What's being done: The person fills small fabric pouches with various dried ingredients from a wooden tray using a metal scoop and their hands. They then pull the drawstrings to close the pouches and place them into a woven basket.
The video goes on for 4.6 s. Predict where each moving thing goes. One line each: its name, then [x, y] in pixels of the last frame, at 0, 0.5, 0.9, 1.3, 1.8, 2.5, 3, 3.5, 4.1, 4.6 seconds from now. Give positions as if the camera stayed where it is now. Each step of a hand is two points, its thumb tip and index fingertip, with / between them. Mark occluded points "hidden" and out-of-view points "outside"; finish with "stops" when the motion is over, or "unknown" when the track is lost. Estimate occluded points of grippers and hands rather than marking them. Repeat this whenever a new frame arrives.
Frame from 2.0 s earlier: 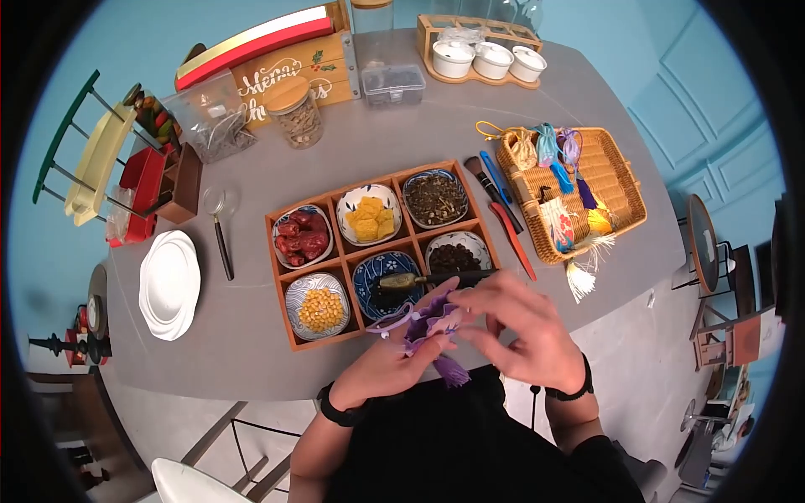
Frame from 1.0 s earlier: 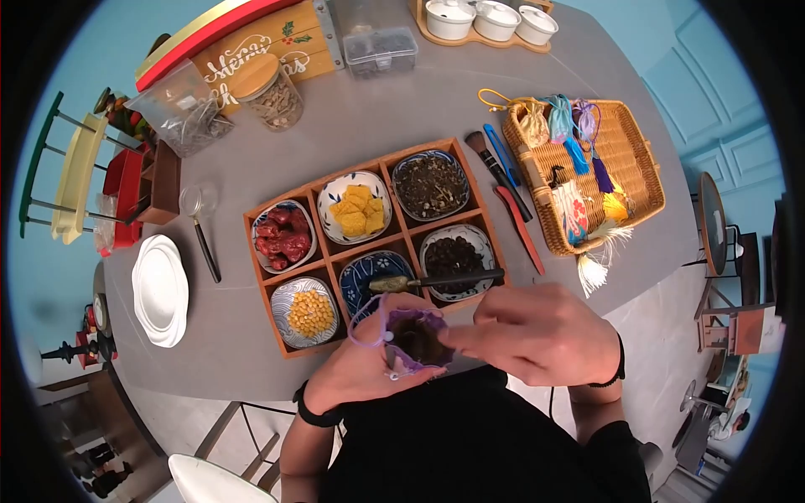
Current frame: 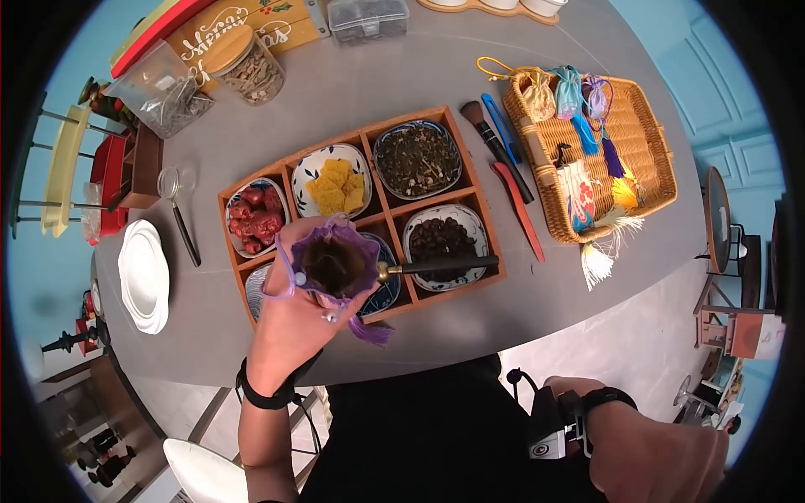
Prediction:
purple drawstring pouch with tassel: [333, 262] [327, 230] [348, 248] [374, 255] [414, 228] [438, 230] [394, 210] [391, 195] [400, 198] [376, 191]
metal scoop with black handle: [430, 265] [425, 270] [518, 174] [546, 129] [509, 158] [485, 163] [495, 160] [530, 150] [460, 184] [518, 123]
left hand: [372, 285]/[334, 226] [363, 263]/[336, 213] [371, 289]/[353, 206] [386, 296]/[375, 215] [402, 259]/[399, 178] [429, 252]/[426, 162] [409, 260]/[407, 166] [397, 233]/[375, 137] [406, 230]/[378, 131] [377, 217]/[354, 136]

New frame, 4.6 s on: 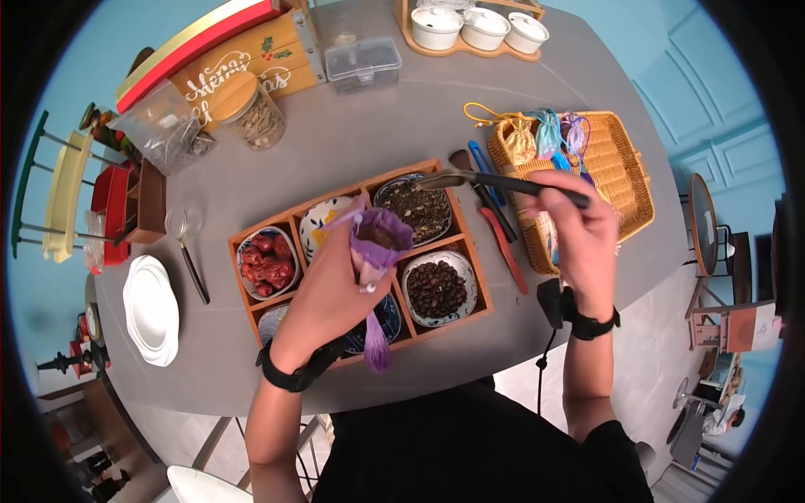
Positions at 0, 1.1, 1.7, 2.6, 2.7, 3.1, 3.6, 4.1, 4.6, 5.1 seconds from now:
purple drawstring pouch with tassel: [379, 244] [405, 274] [424, 272] [406, 264] [406, 261] [402, 257] [406, 257] [408, 283] [409, 278] [419, 274]
metal scoop with black handle: [501, 182] [478, 204] [469, 206] [482, 203] [492, 202] [506, 235] [466, 254] [471, 224] [472, 219] [467, 218]
left hand: [380, 266]/[358, 195] [395, 298]/[390, 214] [403, 296]/[403, 253] [405, 292]/[392, 207] [407, 291]/[392, 206] [411, 289]/[392, 204] [410, 292]/[390, 217] [391, 300]/[393, 222] [398, 302]/[393, 218] [402, 292]/[397, 264]
right hand: [545, 193]/[531, 178] [498, 222]/[491, 205] [494, 200]/[485, 199] [523, 191]/[509, 194] [538, 189]/[521, 194] [550, 221]/[536, 221] [497, 269]/[487, 254] [497, 236]/[485, 222] [490, 235]/[491, 216] [482, 227]/[480, 214]

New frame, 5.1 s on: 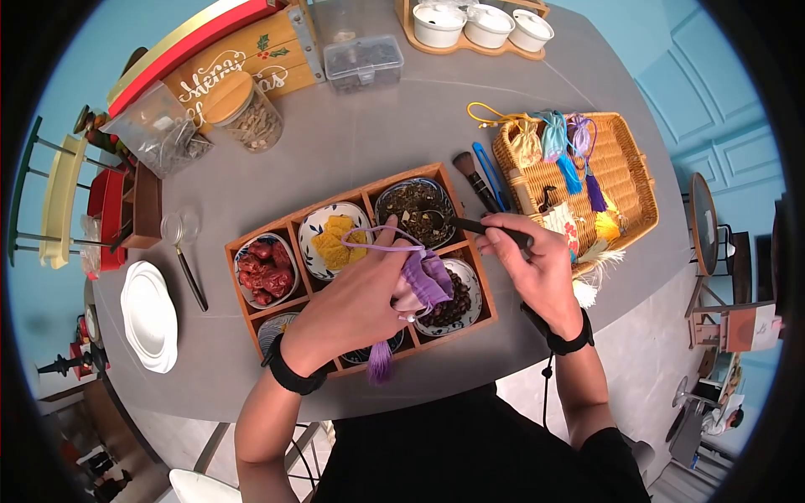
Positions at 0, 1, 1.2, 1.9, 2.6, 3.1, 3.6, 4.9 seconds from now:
purple drawstring pouch with tassel: [423, 284] [411, 274] [409, 268] [409, 264] [371, 252] [379, 263] [374, 271] [297, 336]
metal scoop with black handle: [473, 226] [489, 212] [509, 208] [472, 269] [509, 222] [506, 240] [508, 236] [419, 347]
left hand: [405, 303]/[400, 273] [412, 306]/[397, 216] [412, 302]/[396, 212] [415, 305]/[399, 226] [394, 289]/[380, 217] [401, 307]/[418, 261] [394, 316]/[411, 248] [334, 375]/[355, 308]
right hand: [489, 236]/[486, 222] [526, 200]/[510, 205] [554, 194]/[534, 195] [499, 275]/[490, 259] [546, 236]/[533, 220] [533, 247]/[519, 232] [533, 247]/[518, 230] [472, 332]/[463, 318]

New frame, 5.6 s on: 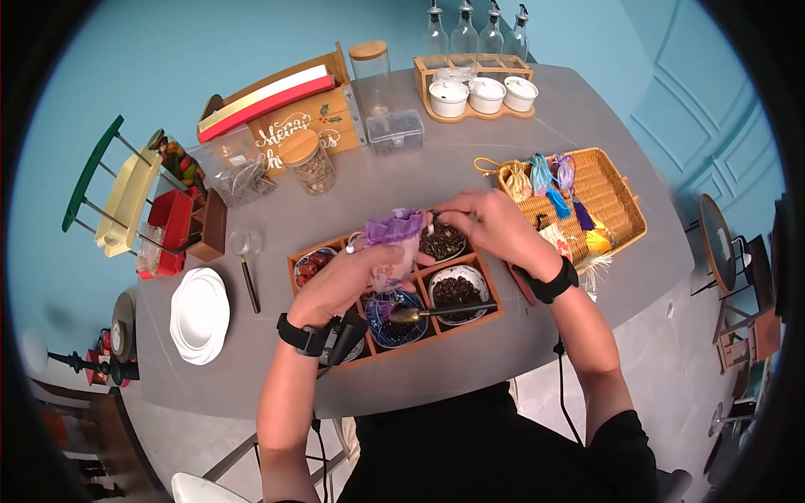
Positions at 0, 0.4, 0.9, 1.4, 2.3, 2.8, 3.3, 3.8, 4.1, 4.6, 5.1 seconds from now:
purple drawstring pouch with tassel: [392, 241] [392, 243] [398, 219] [396, 221] [408, 245] [406, 205] [537, 204] [601, 178] [580, 173] stops
left hand: [399, 251]/[425, 229] [396, 256]/[422, 234] [379, 197]/[401, 211] [348, 185]/[385, 185] [402, 210]/[410, 218] [380, 149]/[406, 168] [344, 208]/[358, 193] [288, 279]/[295, 268] [310, 288]/[316, 271] [336, 291]/[334, 290] [401, 324]/[403, 311]
right hand: [443, 231]/[438, 213] [428, 237]/[420, 219] [428, 214]/[428, 220] [430, 218]/[426, 222] [399, 180]/[380, 172] [392, 219]/[391, 168] [535, 166]/[526, 164] [593, 154]/[597, 155] [577, 158]/[581, 153] [549, 239]/[549, 232] [574, 243]/[575, 234]

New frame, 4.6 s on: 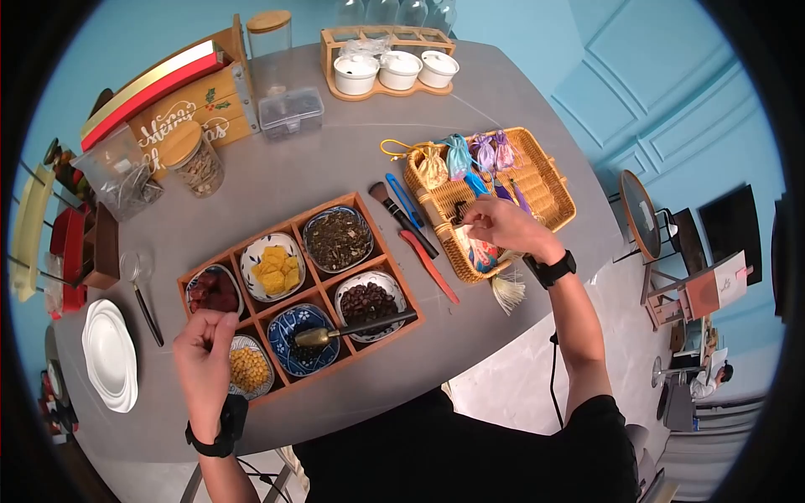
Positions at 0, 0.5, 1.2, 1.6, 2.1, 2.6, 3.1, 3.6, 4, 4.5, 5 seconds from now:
beige drawstring pouch with red flower print: [478, 249] [486, 258] [263, 402] [285, 392] [274, 384] [272, 377] [245, 400] [275, 386] [252, 388] [257, 397] [261, 381]
bunch of yellow dried slices: hidden hidden hidden hidden [270, 288] [227, 343] [253, 402] [276, 390] [263, 394] stops
bunch of yellow dried slices: hidden hidden hidden hidden hidden hidden hidden hidden [269, 273] [271, 276] [238, 394]
left hand: [230, 323]/[228, 322] [309, 366]/[308, 349] [306, 432]/[294, 369] [302, 424]/[289, 370] [292, 416]/[279, 363] [290, 408]/[271, 352] [277, 428]/[247, 379] [292, 411]/[271, 367] [283, 412]/[254, 359] [285, 408]/[263, 365] [297, 394]/[272, 351]
right hand: [472, 232]/[471, 224] [516, 255]/[517, 244] [294, 432]/[282, 423] [265, 281]/[254, 262] [280, 289]/[271, 274] [238, 349]/[225, 330] [259, 277]/[251, 263] [285, 270]/[279, 262] [279, 279]/[277, 264] [274, 263]/[269, 259] [276, 393]/[248, 383]

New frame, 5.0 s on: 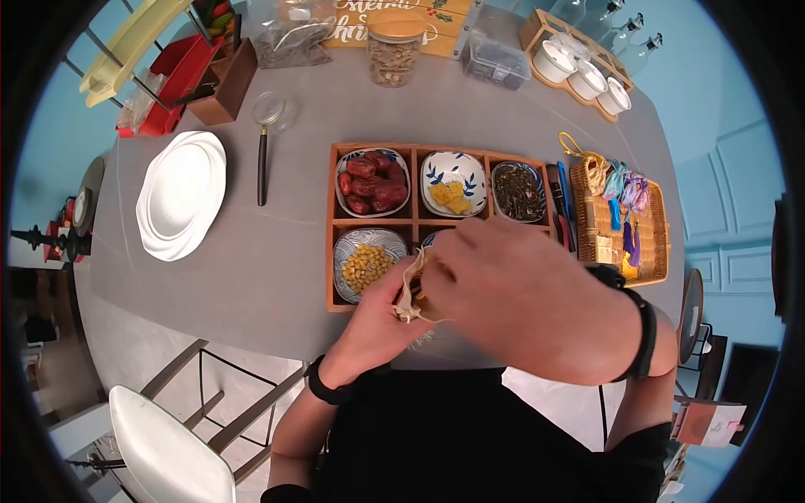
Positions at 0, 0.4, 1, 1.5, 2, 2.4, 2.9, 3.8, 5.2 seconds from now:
beige drawstring pouch with red flower print: [414, 289] [434, 298] [431, 291] [464, 290] [477, 294] [477, 279] [484, 257] [459, 266] [578, 371]
bunch of yellow dried slices: [420, 302] [432, 303] [454, 304] hidden hidden hidden hidden hidden hidden
left hand: [444, 317]/[440, 263] [460, 322]/[455, 265] [459, 345]/[466, 259] [461, 303]/[451, 260] [473, 299]/[468, 273] [483, 273]/[467, 254] [473, 255]/[456, 243] [326, 243]/[345, 265] [559, 254]/[551, 272]
right hand: [476, 306]/[454, 283] [481, 312]/[461, 290] [504, 330]/[501, 256] [508, 305]/[510, 287] [515, 302]/[514, 285] [505, 300]/[504, 283] [520, 258]/[511, 251] [541, 265]/[535, 280] [570, 346]/[569, 334]

